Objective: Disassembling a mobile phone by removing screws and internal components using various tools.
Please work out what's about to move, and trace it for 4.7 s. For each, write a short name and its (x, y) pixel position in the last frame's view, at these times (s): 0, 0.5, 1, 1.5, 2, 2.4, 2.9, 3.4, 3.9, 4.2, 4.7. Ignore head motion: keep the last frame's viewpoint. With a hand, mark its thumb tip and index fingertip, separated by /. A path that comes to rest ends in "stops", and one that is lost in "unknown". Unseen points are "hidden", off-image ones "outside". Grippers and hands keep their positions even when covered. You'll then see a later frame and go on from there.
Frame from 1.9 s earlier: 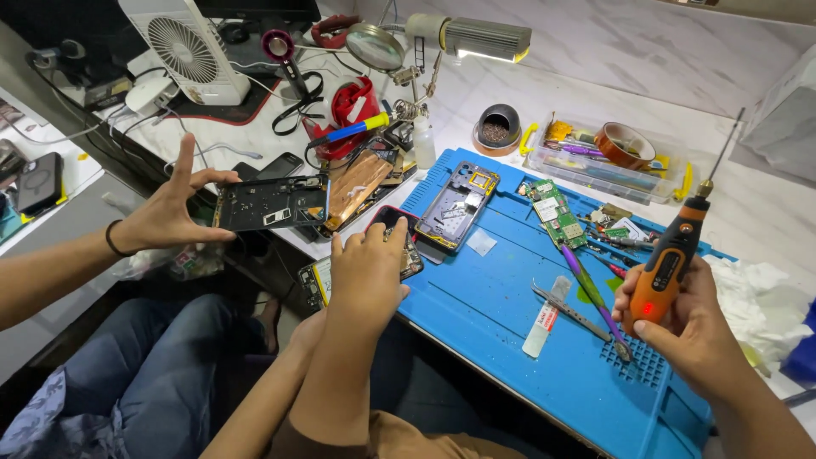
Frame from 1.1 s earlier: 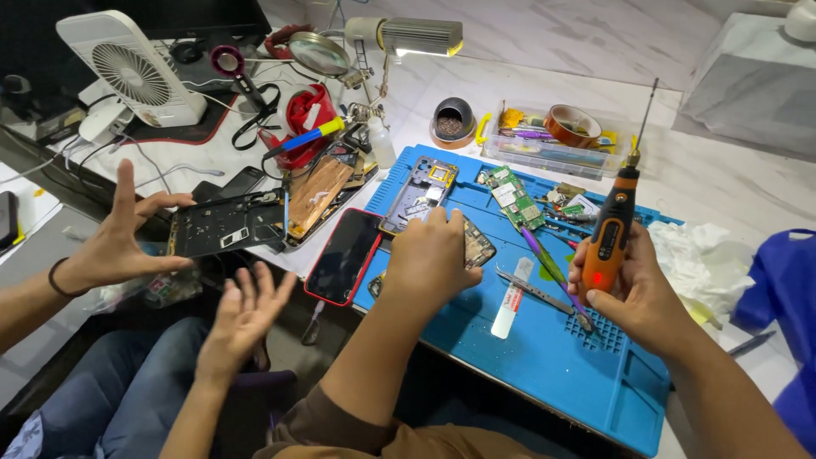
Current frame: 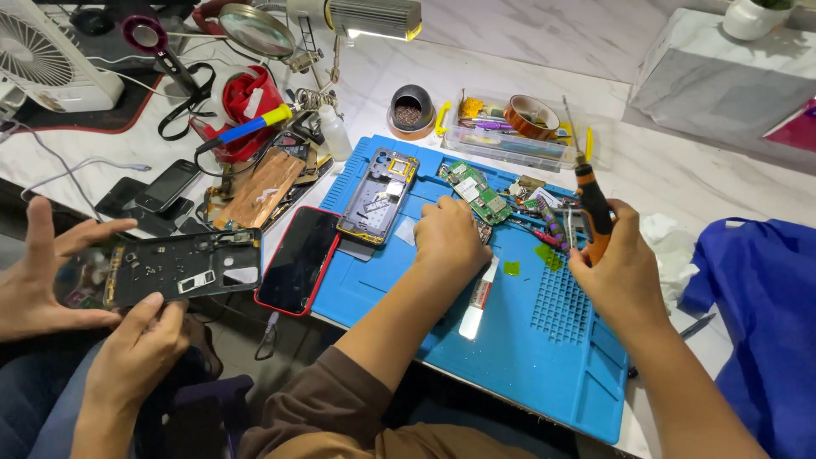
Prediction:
orange and black rotary tool: (594, 214) (591, 215) (581, 220) (575, 223) (554, 230) (529, 219) stops
opened phone with exposed battery: (469, 229) (473, 274) (460, 267) (460, 267) (460, 267) (460, 267) (457, 267) (471, 296) (485, 318) stops
black phone back cover: (182, 268) (182, 268) (345, 233) (390, 225) (378, 256) (362, 286) (356, 282) (360, 281) (376, 274) (381, 279) (389, 296)
metal tweezers: (569, 229) (559, 211) (547, 211) (551, 215) (556, 221) stops
left hand: (488, 255)/(456, 219) (516, 261)/(473, 205) (378, 264)/(396, 185) (392, 231)/(418, 213) (418, 294)/(398, 221) (406, 327)/(392, 252) (403, 323)/(388, 244) (403, 315)/(389, 238) (420, 302)/(402, 225) (388, 289)/(379, 239) (342, 293)/(359, 259)
right hand: (578, 255)/(608, 207) (563, 255)/(603, 206) (555, 258)/(592, 210) (573, 242)/(588, 225) (555, 257)/(571, 226) (533, 264)/(540, 225) (472, 259)/(436, 244) (485, 275)/(436, 280) (508, 307)/(473, 298) (526, 291)/(496, 272) (552, 267)/(533, 240)

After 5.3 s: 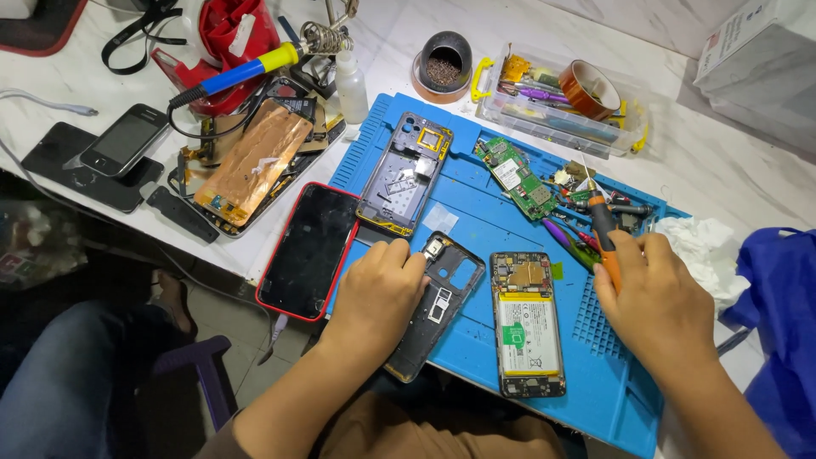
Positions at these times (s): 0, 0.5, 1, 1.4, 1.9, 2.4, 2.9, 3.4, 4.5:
orange and black rotary tool: (607, 242) (604, 234) (643, 246) stops
small black speaker module: (430, 251) (403, 260) (477, 277) (514, 284) (523, 288) (533, 263) (523, 273) (615, 278) (612, 361)
left hand: (421, 277)/(408, 283) (409, 254)/(407, 254) (450, 280)/(456, 283) (489, 284)/(489, 273) (485, 273)/(510, 273) (485, 262)/(473, 272) (506, 281)/(516, 259) (516, 292)/(500, 303) (526, 384)/(513, 400)
right hand: (601, 271)/(617, 237) (585, 276)/(598, 242) (547, 275)/(543, 245) (534, 283)/(523, 274) (552, 290)/(544, 290) (567, 256)/(550, 270) (553, 264)/(543, 284) (625, 279)/(625, 270) (618, 384)/(622, 374)

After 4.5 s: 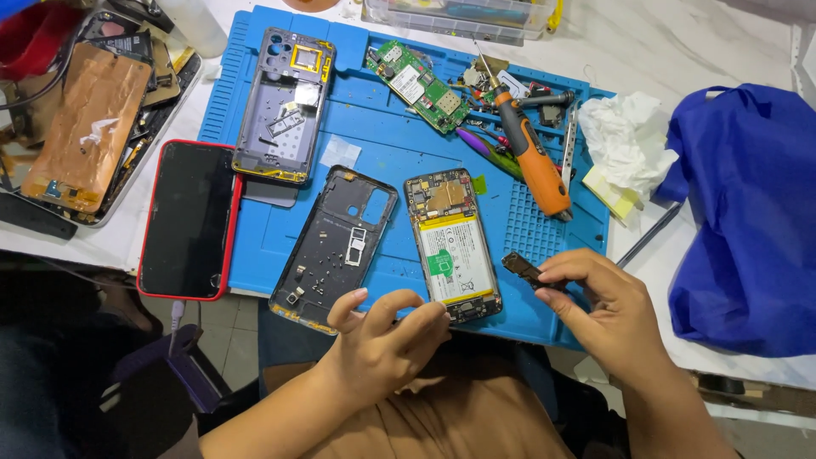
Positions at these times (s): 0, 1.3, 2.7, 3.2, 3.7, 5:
opened phone with exposed battery: (453, 246) (453, 246) (453, 246) (439, 235) stops
small black speaker module: (529, 272) (459, 310) (454, 302) (441, 303) stops
left hand: (443, 315)/(430, 334) (436, 325)/(415, 345) (433, 307)/(429, 324) (421, 315)/(424, 321) (428, 323)/(434, 318) (421, 316)/(426, 319)
right hand: (540, 293)/(541, 282) (486, 315)/(477, 305) (481, 308)/(477, 299) (460, 321)/(445, 306) (461, 325)/(446, 309) (452, 316)/(443, 305)

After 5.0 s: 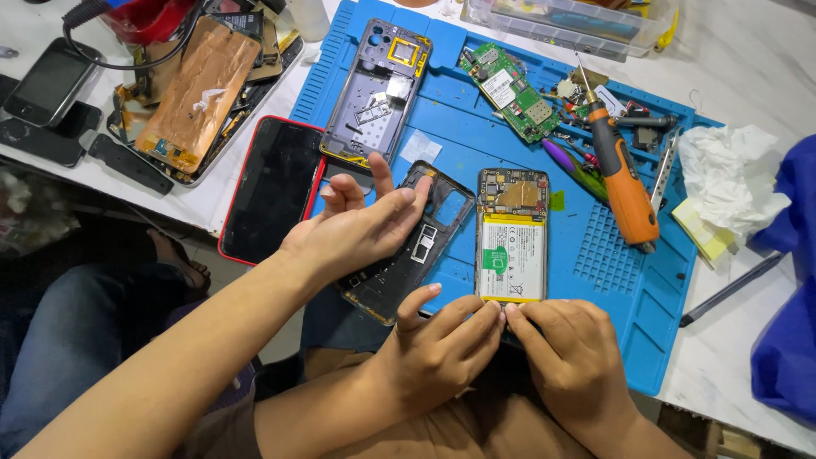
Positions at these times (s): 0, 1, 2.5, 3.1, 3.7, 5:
orange and black rotary tool: (621, 176) (621, 176) (683, 131) (637, 150) (619, 159) (619, 159)
silver precision screwdriver: (640, 121) (640, 121) (640, 121) (640, 121) (650, 129) (695, 295)
left hand: (496, 321)/(497, 325) (492, 327)/(495, 328) (479, 327)/(491, 327) (484, 330)/(490, 327) (464, 336)/(472, 336) (447, 274)/(446, 281)
right hand: (519, 327)/(511, 314) (554, 345)/(531, 323) (719, 182)/(735, 157) (679, 170)/(696, 144) (660, 138)/(663, 125) (644, 294)/(797, 290)

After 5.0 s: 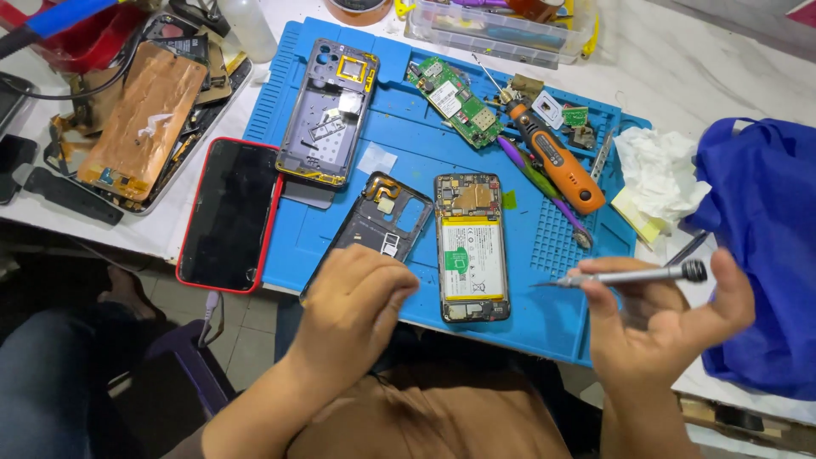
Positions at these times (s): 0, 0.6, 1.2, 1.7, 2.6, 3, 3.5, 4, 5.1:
silver precision screwdriver: (627, 275) (587, 317) (559, 429) (605, 320) (579, 382) (586, 371) (604, 338) (556, 345) (522, 354)
left hand: (409, 279)/(409, 286) (476, 320)/(477, 314) (420, 306)/(427, 312) (465, 331)/(468, 319) (472, 322)/(467, 304) (475, 319)/(479, 290) (405, 245)/(423, 241) (448, 313)/(461, 318) (432, 322)/(456, 318)
right hand: (589, 279)/(706, 262) (549, 315)/(658, 316) outside/(582, 443) (592, 324)/(670, 289) (552, 363)/(558, 370) (554, 354)/(639, 381) (572, 327)/(659, 351) (532, 344)/(600, 357) (513, 352)/(566, 369)

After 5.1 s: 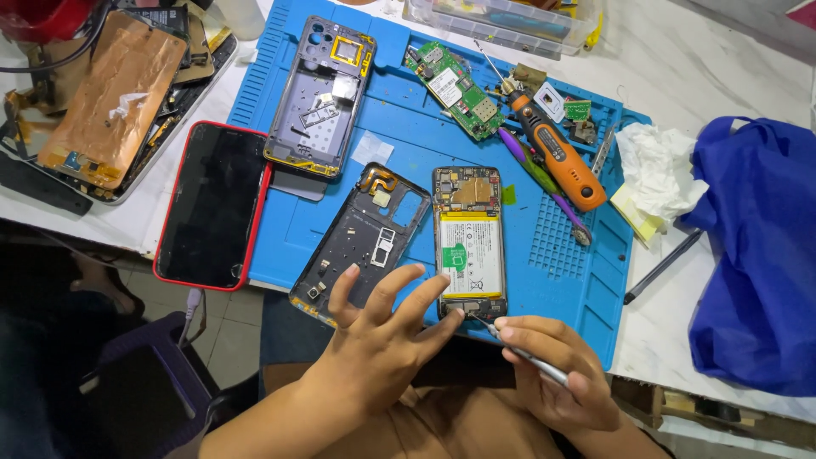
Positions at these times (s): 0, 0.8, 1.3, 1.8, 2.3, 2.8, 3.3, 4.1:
silver precision screwdriver: (529, 358) (528, 357) (528, 359) (522, 344) (494, 318) (482, 332) (488, 335) (543, 250)
right hand: (513, 353)/(576, 374) (517, 360)/(575, 378) (514, 359)/(571, 380) (511, 349)/(553, 345) (474, 330)/(504, 307) (483, 350)/(501, 347) (480, 366)/(514, 366) (527, 303)/(507, 289)

